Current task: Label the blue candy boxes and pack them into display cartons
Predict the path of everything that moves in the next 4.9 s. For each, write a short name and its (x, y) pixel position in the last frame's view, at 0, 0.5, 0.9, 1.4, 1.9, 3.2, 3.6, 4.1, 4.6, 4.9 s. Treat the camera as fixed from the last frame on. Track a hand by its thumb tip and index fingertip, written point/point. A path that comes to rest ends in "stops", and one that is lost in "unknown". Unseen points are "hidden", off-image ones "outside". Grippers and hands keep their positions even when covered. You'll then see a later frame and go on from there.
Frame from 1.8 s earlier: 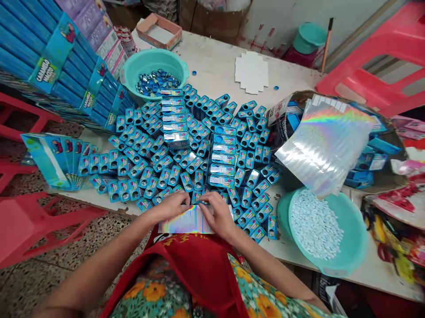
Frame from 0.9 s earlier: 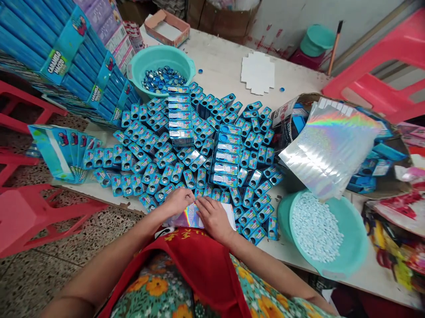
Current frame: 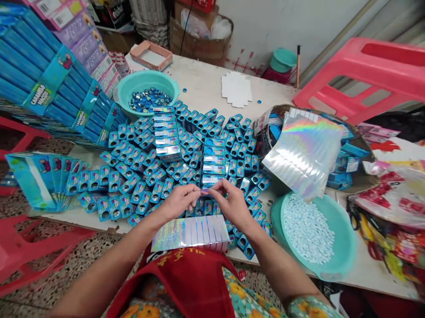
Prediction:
holographic label strip: (205, 192) (211, 149) (212, 149) hidden hidden hidden hidden hidden hidden hidden
left hand: (201, 192)/(201, 197) (203, 149)/(205, 145) (202, 162)/(199, 158) (176, 219)/(177, 222) (175, 215)/(177, 219) (177, 211)/(179, 215) stops

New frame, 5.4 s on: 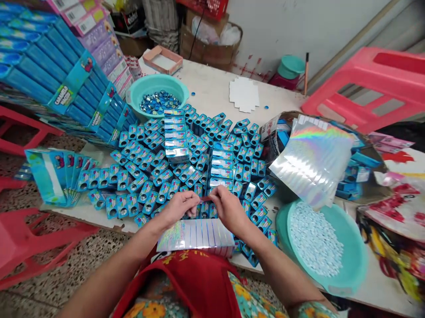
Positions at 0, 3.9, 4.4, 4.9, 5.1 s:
block of blue candy boxes: (221, 168) (203, 159) (234, 184) stops
left hand: (201, 198)/(201, 204) (113, 134)/(144, 123) (222, 149)/(225, 150) (181, 228)/(174, 225) (180, 231)/(179, 229)

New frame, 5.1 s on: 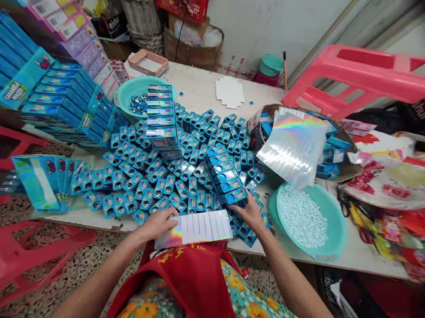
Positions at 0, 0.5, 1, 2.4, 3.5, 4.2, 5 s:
holographic label sheet: (194, 229) (205, 233) (208, 232) (203, 227) (209, 224) stops
holographic label strip: hidden hidden hidden (207, 219) (222, 192) stops
left hand: (178, 221)/(177, 220) (190, 221)/(193, 225) (198, 221)/(200, 224) (201, 208)/(205, 206) (205, 198)/(208, 194) (191, 213)/(191, 218) (206, 221)/(207, 222)
right hand: (231, 205)/(239, 188) (238, 195)/(239, 185) (223, 222)/(220, 220) (211, 221)/(212, 224) (228, 192)/(233, 190) (197, 224)/(194, 213) (209, 220)/(209, 222)

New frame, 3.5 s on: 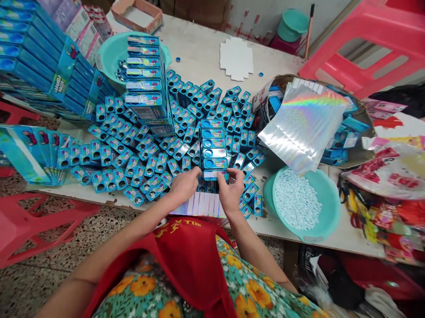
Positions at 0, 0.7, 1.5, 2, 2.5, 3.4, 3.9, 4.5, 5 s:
holographic label strip: hidden hidden (196, 198) (215, 155) (215, 165) (215, 165) (215, 165) hidden hidden
holographic label strip: hidden hidden hidden hidden hidden hidden (186, 200) (212, 154) (212, 155)
left hand: (197, 180)/(201, 175) (181, 193)/(182, 198) (194, 201)/(196, 203) (202, 161)/(206, 159) (191, 174)/(191, 172) (174, 193)/(177, 196) (182, 186)/(185, 184) (202, 154)/(205, 151) (195, 163)/(194, 162)
right hand: (221, 174)/(227, 172) (187, 204)/(185, 193) (197, 201)/(197, 203) (218, 161)/(219, 163) (231, 167)/(231, 160) (184, 206)/(176, 197) (188, 199)/(187, 202) (218, 152)/(218, 153) (224, 153)/(228, 151)

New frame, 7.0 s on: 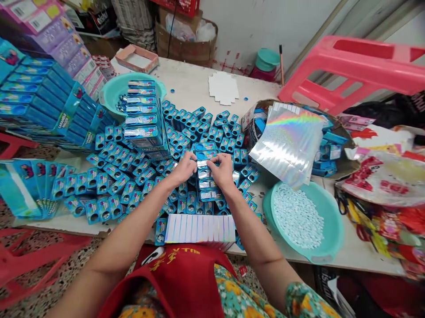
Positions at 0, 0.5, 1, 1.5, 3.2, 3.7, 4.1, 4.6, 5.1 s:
holographic label sheet: (201, 229) (201, 229) (201, 242) (202, 276) hidden hidden hidden hidden hidden
holographic label sheet: (288, 145) (288, 145) (288, 145) (288, 145) (301, 146) (335, 189) (316, 246) outside outside
left hand: (196, 163)/(197, 159) (193, 185)/(190, 185) (190, 229)/(193, 218) (184, 257)/(188, 255) (280, 172)/(285, 167) (322, 223)/(328, 214) (306, 216)/(275, 176) (247, 301)/(239, 251) outside
right hand: (210, 160)/(211, 162) (223, 163)/(228, 158) (215, 238)/(221, 222) (234, 267)/(267, 258) (273, 276)/(267, 269) unknown

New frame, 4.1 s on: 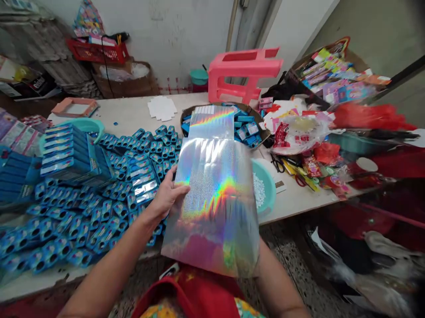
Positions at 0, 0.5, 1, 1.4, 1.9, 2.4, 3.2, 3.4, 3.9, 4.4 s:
holographic label sheet: (212, 206) (159, 264) outside outside (140, 260) (144, 238) (145, 231) (125, 240) stops
holographic label strip: hidden hidden hidden hidden hidden hidden (173, 216) (168, 208) (128, 173) (137, 170)
left hand: (188, 186)/(176, 166) (122, 262)/(131, 231) outside outside (110, 252)/(116, 254) (162, 219)/(166, 215) (167, 211)/(170, 213) (165, 212)/(172, 205) (121, 176)/(123, 173) (133, 176)/(132, 173)

